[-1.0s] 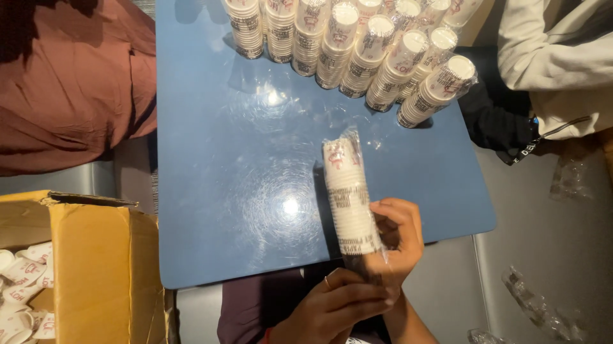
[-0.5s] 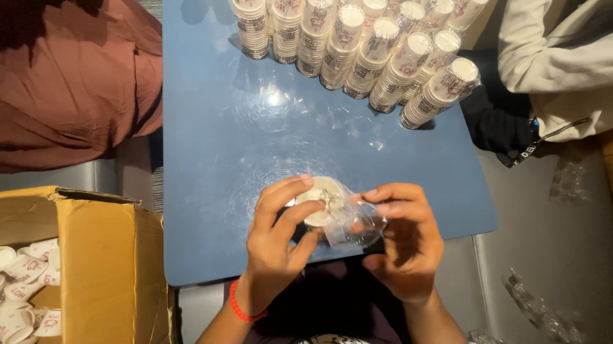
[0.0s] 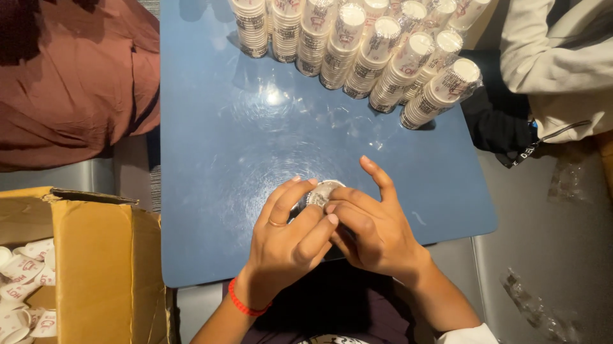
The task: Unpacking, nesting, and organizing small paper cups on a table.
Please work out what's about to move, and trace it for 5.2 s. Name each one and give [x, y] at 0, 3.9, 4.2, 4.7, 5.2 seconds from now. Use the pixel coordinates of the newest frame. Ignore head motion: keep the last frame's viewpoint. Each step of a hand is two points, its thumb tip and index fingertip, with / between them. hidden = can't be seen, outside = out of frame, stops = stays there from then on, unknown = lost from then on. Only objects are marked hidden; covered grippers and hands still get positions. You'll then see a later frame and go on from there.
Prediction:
plastic-wrapped sleeve of paper cups: [324, 197] [302, 57] stops
right hand: [323, 220]/[333, 208] [284, 182]/[282, 179] [284, 182]/[280, 178] [284, 182]/[281, 178] [281, 194]/[270, 173]

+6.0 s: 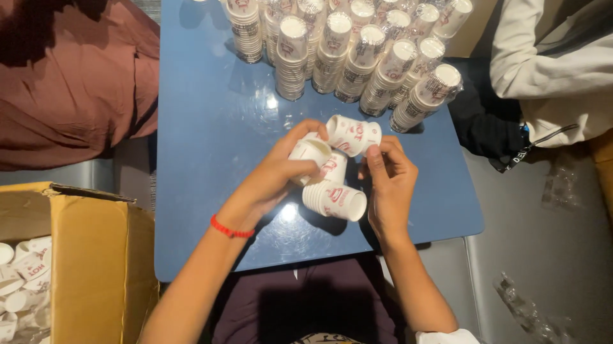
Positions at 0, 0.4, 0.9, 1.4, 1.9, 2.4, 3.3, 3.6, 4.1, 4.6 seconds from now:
small white paper cup: [356, 137] [323, 180] [301, 184] stops
small white paper cup: [154, 183] [210, 173] [226, 187] [244, 197] [267, 208] [262, 176] stops
short stack of nested paper cups: [334, 201] [251, 234] [267, 240] [284, 246] [307, 246] [338, 250] [348, 253] [350, 253] [343, 263] [345, 255]
bunch of loose paper cups: [314, 160] [211, 212] [220, 223] [231, 231] [244, 240] [201, 225] [236, 212] [239, 223] [248, 233] [266, 236]
left hand: [319, 174]/[324, 139] [218, 220]/[205, 180] [236, 234]/[220, 201] [247, 242]/[233, 212] [263, 250]/[262, 224] [224, 232]/[216, 202] [259, 220]/[234, 186] [255, 232]/[234, 200] [256, 242]/[253, 209] [286, 250]/[276, 217]
right hand: [374, 145]/[363, 149] [331, 190]/[335, 186] [292, 224]/[293, 206] [269, 259]/[286, 233] [293, 259]/[294, 217] [322, 268]/[326, 224] [329, 265]/[340, 222] [331, 264]/[341, 221] [333, 285]/[330, 238] [334, 273]/[332, 230]

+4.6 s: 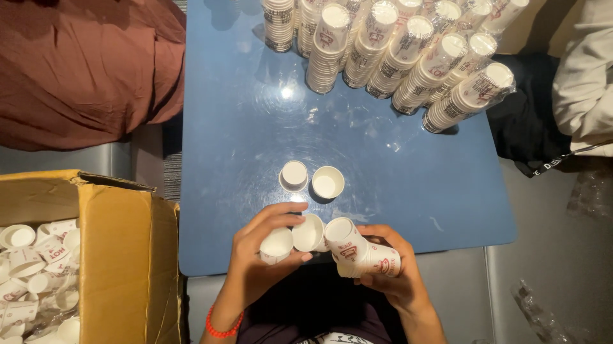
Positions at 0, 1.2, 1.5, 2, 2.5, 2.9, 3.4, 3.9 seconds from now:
small white paper cup: [293, 175] [293, 175] [293, 175] [293, 175] [293, 175] [293, 175] [293, 175] [272, 189]
short stack of nested paper cups: [372, 260] [376, 259] [378, 258] [374, 262] [371, 251] [330, 285] [303, 273] [227, 234]
bunch of loose paper cups: [292, 239] [315, 247] [299, 246] [307, 253] [300, 246] [307, 264] hidden hidden
left hand: [313, 254]/[303, 219] [341, 269]/[321, 233] [319, 258]/[294, 205] [315, 273]/[324, 220] [334, 265]/[308, 232] [280, 274]/[306, 248] [308, 287]/[277, 248] [234, 222]/[200, 206]
right hand: [360, 278]/[357, 232] [373, 271]/[366, 226] [376, 272]/[365, 225] [367, 280]/[361, 241] [368, 274]/[362, 235] [323, 308]/[340, 257] [309, 294]/[312, 256] [281, 204]/[264, 180]

